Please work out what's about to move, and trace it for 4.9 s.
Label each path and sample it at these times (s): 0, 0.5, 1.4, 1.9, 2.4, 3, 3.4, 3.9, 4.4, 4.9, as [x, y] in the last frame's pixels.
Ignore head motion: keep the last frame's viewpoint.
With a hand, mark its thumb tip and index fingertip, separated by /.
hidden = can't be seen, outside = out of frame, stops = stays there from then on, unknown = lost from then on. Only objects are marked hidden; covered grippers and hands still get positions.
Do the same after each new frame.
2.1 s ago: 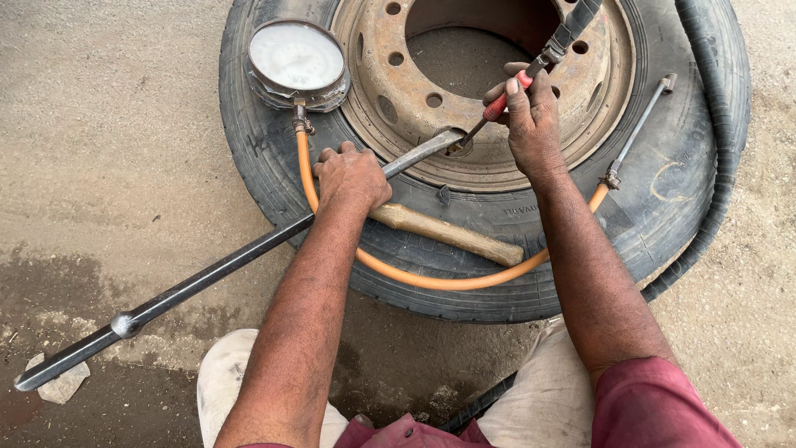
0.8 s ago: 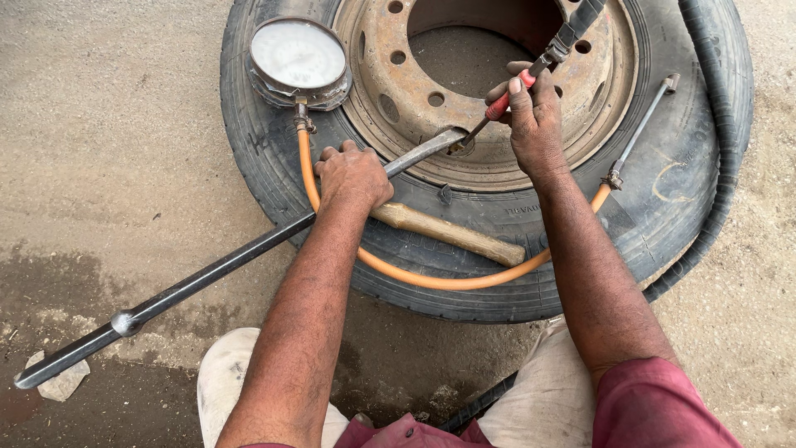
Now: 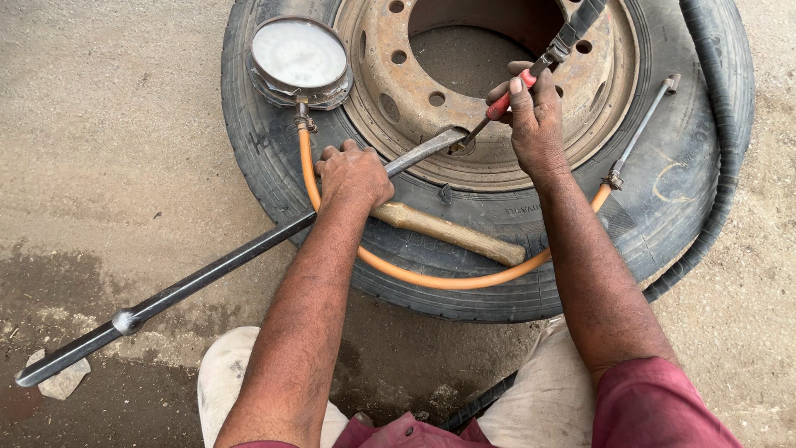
long steel tire lever: [241, 255] [240, 257] [261, 248] [265, 246] [274, 240] [276, 241] stops

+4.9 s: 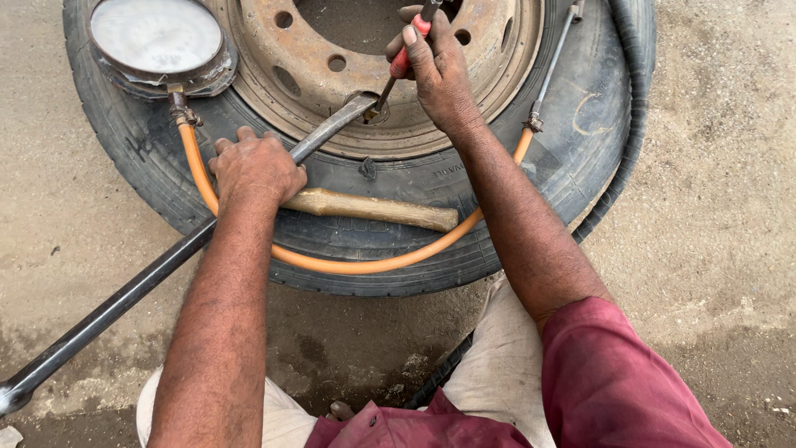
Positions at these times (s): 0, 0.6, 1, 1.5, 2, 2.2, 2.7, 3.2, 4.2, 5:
long steel tire lever: [180, 253] [157, 271] [166, 270] [169, 269] [174, 264] [177, 262] [202, 263] [208, 268] [227, 228] [227, 230]
air hose with red-handled inflator nozzle: [409, 47] [404, 53] [411, 50] [407, 51] [407, 46] [405, 49] [411, 54] [423, 44] [418, 61] [418, 61]
left hand: [297, 176]/[271, 155] [296, 167]/[271, 149] [298, 171]/[270, 154] [299, 167]/[273, 147] [301, 166]/[274, 145] [302, 162]/[278, 146] [307, 160]/[285, 147] [316, 165]/[298, 153] [306, 168]/[283, 151] [317, 165]/[284, 141]
right hand: [411, 35]/[405, 11] [417, 26]/[407, 48] [427, 28]/[422, 19] [421, 22]/[416, 13] [421, 20]/[416, 10] [422, 23]/[416, 13] [420, 24]/[422, 17] [422, 1]/[426, 12] [430, 70]/[428, 55] [421, 44]/[427, 29]

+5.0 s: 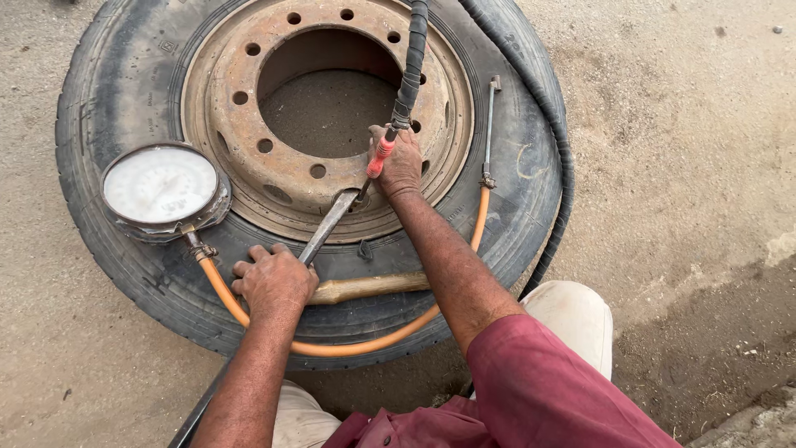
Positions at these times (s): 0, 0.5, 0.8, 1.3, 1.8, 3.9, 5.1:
long steel tire lever: [243, 355] [256, 389] stops
left hand: [312, 270]/[276, 256] [203, 291]/[169, 283] [155, 254]/[124, 236] [128, 170]/[109, 149] [146, 189]/[125, 169] [408, 352]/[369, 336] [399, 346]/[364, 324]
right hand: [374, 143]/[376, 130] [396, 152]/[392, 145] [406, 157]/[402, 153] [404, 160]/[403, 157] [410, 166]/[401, 161] unknown

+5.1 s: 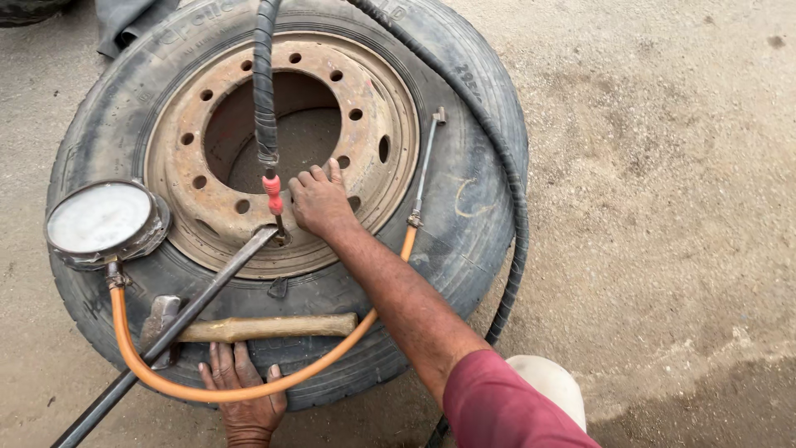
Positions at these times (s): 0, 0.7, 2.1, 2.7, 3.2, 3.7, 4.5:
long steel tire lever: [139, 367] [139, 367] [139, 367] [139, 367] [74, 402] [103, 381] [126, 354]
air hose with red-handled inflator nozzle: [272, 194] [272, 194] [272, 194] [272, 194] [272, 194] [269, 168] [316, 146]
left hand: [274, 365]/[236, 339] [278, 349]/[233, 326] [271, 350]/[220, 327] [231, 400]/[208, 394] [127, 362]/[112, 355] [142, 345]/[128, 336] [145, 348]/[130, 334]
right hand: [295, 198]/[296, 186] [295, 191]/[293, 168] [403, 187]/[420, 177] [407, 183]/[425, 174] [293, 174]/[319, 144] [232, 130]/[243, 136] [303, 121]/[297, 130]

